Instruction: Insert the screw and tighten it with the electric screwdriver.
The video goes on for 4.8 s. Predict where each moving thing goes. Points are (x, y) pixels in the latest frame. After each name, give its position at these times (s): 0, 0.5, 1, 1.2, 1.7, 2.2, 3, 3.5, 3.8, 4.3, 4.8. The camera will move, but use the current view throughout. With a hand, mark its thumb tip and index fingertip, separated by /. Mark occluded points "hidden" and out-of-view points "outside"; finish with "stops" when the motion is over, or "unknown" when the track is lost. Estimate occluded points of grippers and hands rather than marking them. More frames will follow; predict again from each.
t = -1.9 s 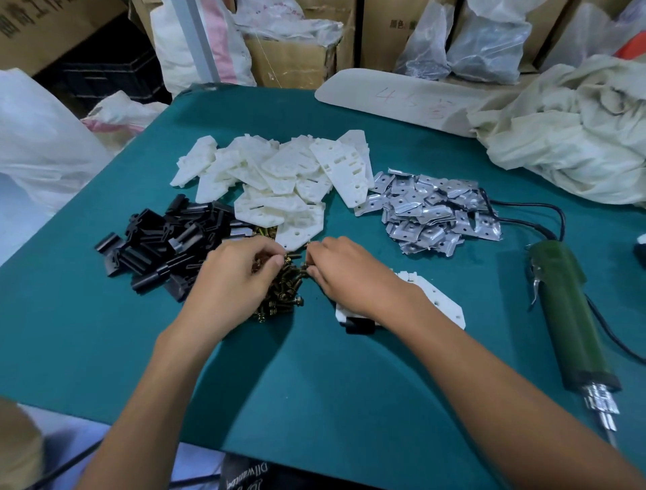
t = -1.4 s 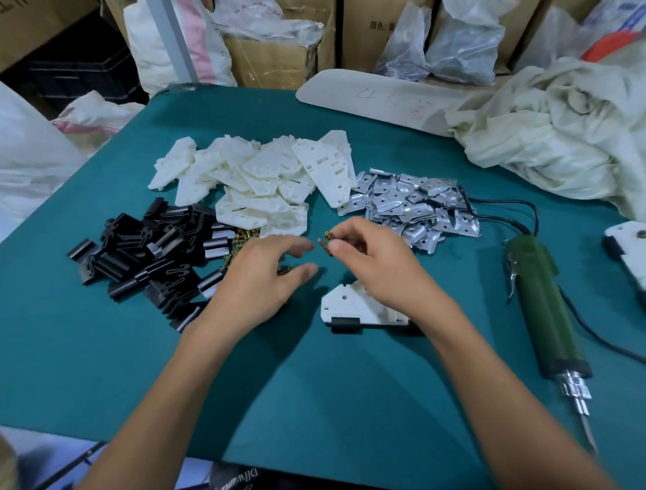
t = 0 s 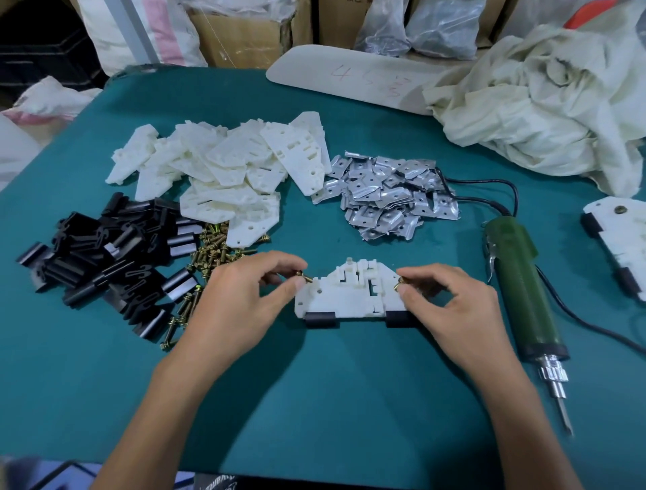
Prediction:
brass screw: (306, 279) (318, 284) (318, 287) (318, 288) (320, 288) (319, 287) (319, 287) (319, 287) (319, 287) hidden hidden
green electric screwdriver: (525, 290) (525, 290) (525, 290) (525, 290) (525, 290) (525, 290) (579, 267) (548, 160) (522, 149) (493, 146) (497, 136)
left hand: (299, 281)/(306, 270) (314, 285)/(326, 272) (326, 291)/(333, 285) (322, 297)/(332, 279) (323, 295)/(331, 263) (327, 294)/(327, 258) (323, 245)/(330, 236) (313, 237)/(317, 243) (368, 289)/(345, 264) (381, 322)/(364, 251) (381, 322)/(364, 255)
right hand: (399, 291)/(397, 277) (400, 294)/(393, 281) (391, 295)/(396, 286) (393, 294)/(397, 288) (394, 294)/(394, 287) (510, 274)/(530, 250) (591, 254)/(547, 252) (526, 133)/(488, 152) (463, 151)/(460, 180) (440, 152)/(430, 172) (413, 179)/(425, 195)

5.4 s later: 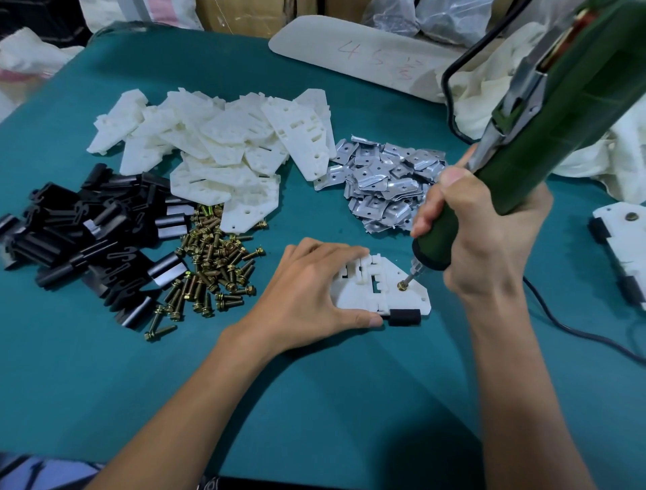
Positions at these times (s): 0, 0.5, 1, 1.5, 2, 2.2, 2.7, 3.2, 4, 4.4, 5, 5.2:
white plastic plate assembly with black pads: (365, 289) (372, 287) (346, 280) (361, 291) (363, 292) (363, 293) (362, 294) (364, 297) (362, 287) (362, 275) (570, 258) (636, 253)
brass screw: hidden hidden (366, 244) (397, 274) (403, 278) (401, 279) (400, 283) (405, 289) (403, 275) (399, 256) (567, 199) (619, 205)
brass screw: (403, 286) (402, 284) hidden hidden hidden hidden hidden hidden hidden hidden (571, 297) (603, 293)
green electric screwdriver: (535, 129) (567, 158) (622, 174) (603, 157) (579, 154) (563, 135) (536, 127) (552, 143) (497, 308) (502, 309) stops
left hand: (385, 321)/(367, 248) (382, 318)/(390, 251) (376, 352)/(361, 267) (390, 323)/(364, 250) (396, 327)/(367, 261) (395, 328)/(368, 258) (392, 328)/(365, 260) (395, 340)/(368, 265) (396, 330)/(367, 245) (391, 313)/(358, 238) (352, 270)/(355, 243) (357, 273)/(361, 250)
right hand: (442, 167)/(452, 184) (504, 131)/(494, 164) (565, 139)/(536, 168) (511, 146)/(503, 175) (489, 143)/(486, 174) (464, 154)/(461, 180) (436, 167)/(447, 185) (496, 139)/(470, 177) (471, 284)/(516, 287) (429, 307)/(421, 275) (565, 247)/(590, 224) (639, 237)/outside

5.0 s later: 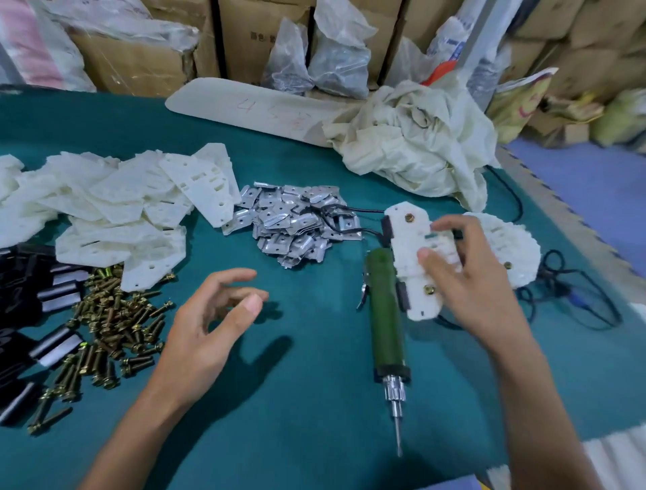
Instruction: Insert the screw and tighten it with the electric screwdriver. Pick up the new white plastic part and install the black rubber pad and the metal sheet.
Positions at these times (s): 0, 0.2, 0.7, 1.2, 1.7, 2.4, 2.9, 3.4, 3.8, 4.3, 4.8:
white plastic plate assembly with black pads: (420, 261) (474, 249) (480, 250) stops
brass screw: (410, 217) (457, 216) (465, 224) stops
brass screw: (429, 290) (451, 283) (496, 269) stops
green electric screwdriver: (387, 315) (387, 315) (387, 315) (407, 299) (415, 283) (414, 294) stops
white plastic plate: (202, 186) (202, 186) (202, 186) (202, 186) (215, 193) (227, 170) (272, 328) (280, 333) stops
black rubber pad: hidden hidden hidden hidden hidden hidden hidden hidden hidden (11, 212) (294, 252)
black rubber pad: hidden hidden hidden hidden hidden hidden hidden hidden hidden (0, 256) (220, 286)
left hand: (256, 303)/(260, 278) (260, 305)/(266, 284) (265, 301)/(267, 293) (222, 218)/(203, 191) (225, 232)/(225, 166) (236, 186)/(239, 149) (277, 260)/(237, 282) (51, 268)/(12, 272) (29, 259)/(15, 274) outside/(1, 221) (218, 255)/(223, 259)
right hand: (423, 252)/(432, 233) (477, 236)/(488, 217) (371, 321)/(381, 282) (393, 328)/(398, 277) (387, 303)/(400, 257) (306, 331)/(306, 299) (279, 302)/(279, 284) (284, 312)/(291, 302) (287, 311)/(290, 305) (288, 300)/(288, 294) (300, 259)/(306, 242)

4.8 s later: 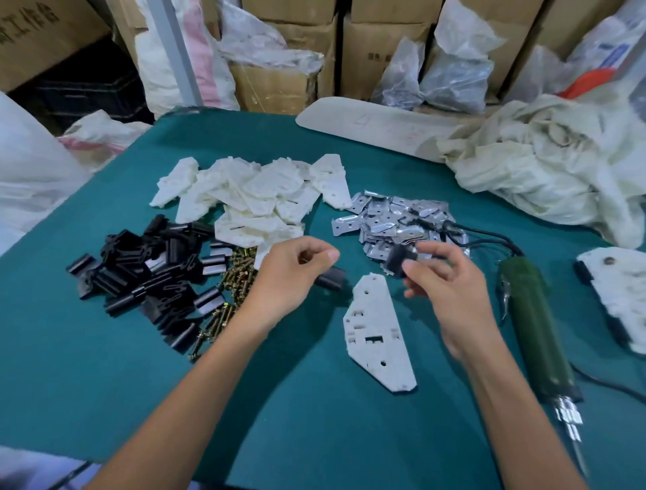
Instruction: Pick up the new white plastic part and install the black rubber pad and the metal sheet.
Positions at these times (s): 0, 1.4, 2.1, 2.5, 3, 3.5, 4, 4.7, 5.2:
white plastic plate: (376, 332) (369, 319) (370, 318) (369, 323) (366, 307) (361, 303) (366, 315) (367, 343) (367, 343)
black rubber pad: (401, 260) (388, 282) (387, 282) (382, 275) (376, 267) (371, 262) (380, 276) (386, 304) (386, 304)
black rubber pad: (331, 279) (308, 273) (308, 273) (302, 274) (394, 271) (394, 337) (385, 352) (392, 377) (392, 377)
left hand: (333, 251)/(336, 255) (380, 291)/(358, 284) (379, 288)/(357, 288) (375, 291)/(363, 280) (371, 277)/(347, 278) (363, 274)/(344, 276) (369, 286)/(349, 285) (392, 250)/(358, 231) (321, 235)/(316, 208)
right hand: (406, 268)/(414, 252) (393, 285)/(396, 271) (383, 274)/(389, 264) (302, 289)/(296, 266) (392, 279)/(391, 260) (392, 329)/(387, 317) (391, 319)/(395, 314) (423, 265)/(422, 261) (421, 264)/(421, 255)

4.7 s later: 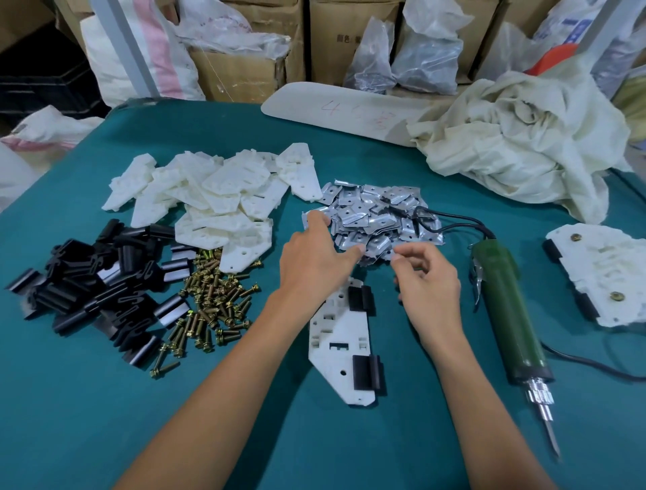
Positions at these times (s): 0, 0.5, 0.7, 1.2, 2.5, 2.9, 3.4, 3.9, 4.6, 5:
white plastic plate: (342, 340) (342, 340) (342, 340) (342, 340) (342, 340) (342, 340) (343, 318) (337, 318) (330, 317) (338, 323)
black rubber pad: (360, 299) (360, 299) (360, 299) (360, 299) hidden hidden hidden hidden (367, 268) (368, 275)
black rubber pad: (367, 373) (367, 373) (367, 373) (367, 373) (367, 373) (367, 373) (360, 358) (353, 358) (344, 357) (355, 364)
silver metal sheet: hidden (317, 246) (312, 246) (327, 268) (345, 292) (345, 291) (357, 271) (355, 271) (345, 266) (347, 275)
left hand: (364, 241)/(328, 223) (290, 230)/(283, 202) (334, 246)/(301, 220) (324, 283)/(318, 222) (339, 307)/(349, 247) (339, 309)/(351, 249) (347, 282)/(352, 294) (342, 276)/(333, 298) (324, 269)/(349, 283) (328, 269)/(345, 283)
right hand: (396, 255)/(394, 251) (393, 254)/(393, 245) (391, 253)/(391, 245) (386, 270)/(379, 278) (358, 286)/(363, 281) (357, 286)/(364, 280) (368, 275)/(380, 265) (369, 273)/(380, 266) (358, 288)/(364, 244) (364, 299)/(362, 253)

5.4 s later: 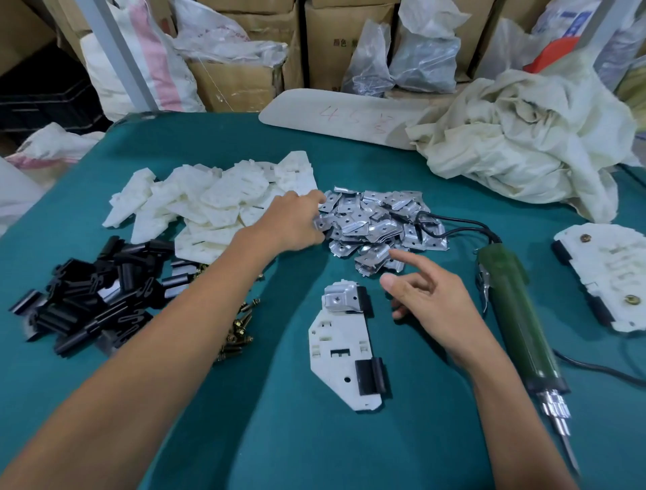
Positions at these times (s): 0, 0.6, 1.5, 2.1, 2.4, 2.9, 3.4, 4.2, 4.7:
white plastic plate: (343, 348) (343, 348) (343, 348) (353, 348) (350, 280) (349, 259) (346, 264) (335, 275) (331, 282)
black rubber pad: (363, 300) (363, 300) (363, 300) (362, 301) (379, 233) (380, 217) (376, 222) (357, 235) (320, 250)
black rubber pad: (370, 376) (370, 376) (370, 376) (375, 374) (385, 316) (386, 292) (380, 291) (374, 294) (372, 297)
silver metal sheet: (341, 298) (341, 298) (341, 298) (340, 300) (353, 230) (357, 213) (354, 219) (337, 234) (310, 248)
silver metal sheet: (323, 221) (308, 254) (349, 378) (351, 373) (359, 316) (363, 295) (355, 296) (346, 295) (363, 299)
left hand: (322, 235)/(322, 200) (329, 261)/(294, 232) (356, 385)/(377, 303) (361, 386)/(377, 306) (363, 340)/(354, 286) (355, 304)/(344, 258) (339, 293)/(339, 258) (308, 279)/(320, 274) (328, 288)/(310, 291)
right hand: (384, 275)/(388, 249) (393, 274)/(386, 264) (393, 359)/(380, 353) (369, 366)/(372, 360) (374, 315)/(381, 293) (379, 295)/(383, 276) (378, 294)/(374, 274) (371, 317)/(365, 272) (350, 337)/(353, 278)

